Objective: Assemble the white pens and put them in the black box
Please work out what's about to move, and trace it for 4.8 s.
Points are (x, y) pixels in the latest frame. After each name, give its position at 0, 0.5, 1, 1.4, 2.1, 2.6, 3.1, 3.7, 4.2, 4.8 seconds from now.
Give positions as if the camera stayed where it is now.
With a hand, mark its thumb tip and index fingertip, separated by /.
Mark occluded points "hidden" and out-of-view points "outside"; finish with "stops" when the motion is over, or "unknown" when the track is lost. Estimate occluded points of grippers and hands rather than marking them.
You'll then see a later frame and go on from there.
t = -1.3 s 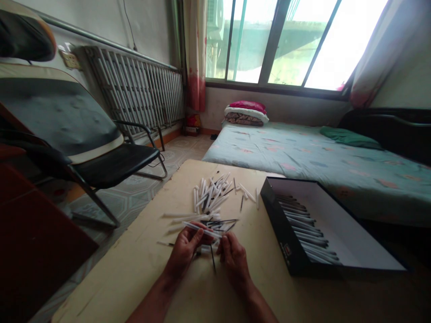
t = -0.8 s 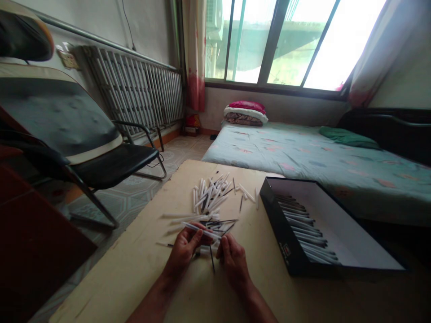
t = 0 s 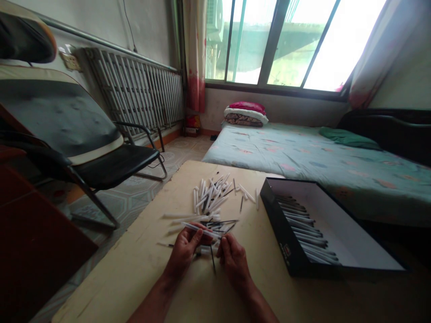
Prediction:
white pen: (203, 231) (193, 224) (192, 224) (190, 226) (217, 238) (217, 239) (218, 244) (220, 247) (226, 237) (314, 202)
translucent pen cap: hidden hidden (216, 214) (227, 233) (235, 239) hidden hidden hidden hidden hidden
left hand: (204, 230)/(204, 230) (191, 223)/(190, 222) (191, 223)/(191, 223) (193, 225)/(194, 224) (208, 242)/(218, 233) (209, 244)/(218, 239) (212, 246)/(219, 242) (215, 249)/(221, 246) (217, 248)/(225, 235) (199, 233)/(201, 223)
right hand: (223, 239)/(220, 251) (226, 221)/(222, 222) (218, 216)/(216, 215) (231, 221)/(228, 223) (234, 240)/(232, 237) (229, 245)/(227, 241) (229, 246)/(229, 255) (231, 246)/(230, 257) (223, 243)/(221, 242) (312, 208)/(309, 207)

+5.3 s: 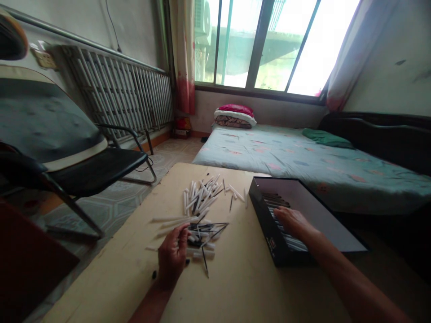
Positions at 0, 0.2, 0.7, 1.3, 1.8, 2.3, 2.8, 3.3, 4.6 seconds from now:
white pen: hidden hidden hidden hidden hidden hidden (185, 219) (181, 224) (202, 230)
thin ink refill: (205, 259) (205, 259) (205, 259) (207, 251) (226, 232) (233, 235) (233, 234) (231, 235) (224, 240)
thin ink refill: (219, 231) (219, 231) (219, 231) (219, 231) (231, 226) (237, 224) (237, 226) hidden (241, 223)
left hand: (186, 233)/(188, 225) (184, 232)/(186, 225) (179, 232)/(182, 225) (159, 249)/(160, 244) (167, 271)/(171, 272) (211, 231)/(213, 231) (194, 219)/(196, 220) (170, 230)/(173, 229) (189, 236)/(198, 228)
right hand: (283, 218)/(278, 221) (284, 211)/(281, 215) (213, 252)/(212, 251) (211, 249)/(210, 253) (226, 236)/(226, 241) (234, 231)/(233, 237) (235, 230)/(233, 237) (233, 232)/(233, 239) (228, 233)/(223, 227)

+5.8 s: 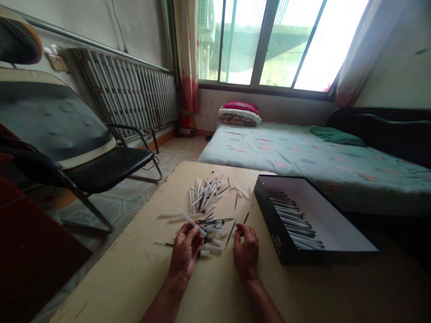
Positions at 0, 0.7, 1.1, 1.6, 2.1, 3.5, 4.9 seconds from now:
white pen: (193, 223) (200, 226) (197, 223) (199, 226) stops
thin ink refill: (230, 233) (232, 235) (235, 223) (233, 226) (217, 229) hidden hidden
left hand: (200, 227)/(197, 222) (203, 226)/(203, 228) (200, 225)/(200, 224) (197, 226)/(196, 223) (200, 227)/(198, 224) (201, 226)/(199, 224) (207, 228)/(206, 225)
right hand: (240, 230)/(236, 227) (235, 222)/(235, 221) (238, 210)/(237, 217) (240, 226)/(240, 228) (223, 234)/(222, 232) (226, 228)/(224, 229) (223, 232)/(220, 234)

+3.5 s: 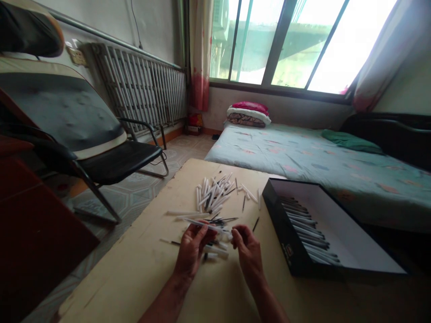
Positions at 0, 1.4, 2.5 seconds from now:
left hand: (209, 227)/(207, 224) (215, 230)/(213, 227) (217, 230)/(214, 227)
right hand: (234, 231)/(232, 232) (231, 235)/(227, 237) (231, 234)/(227, 248)

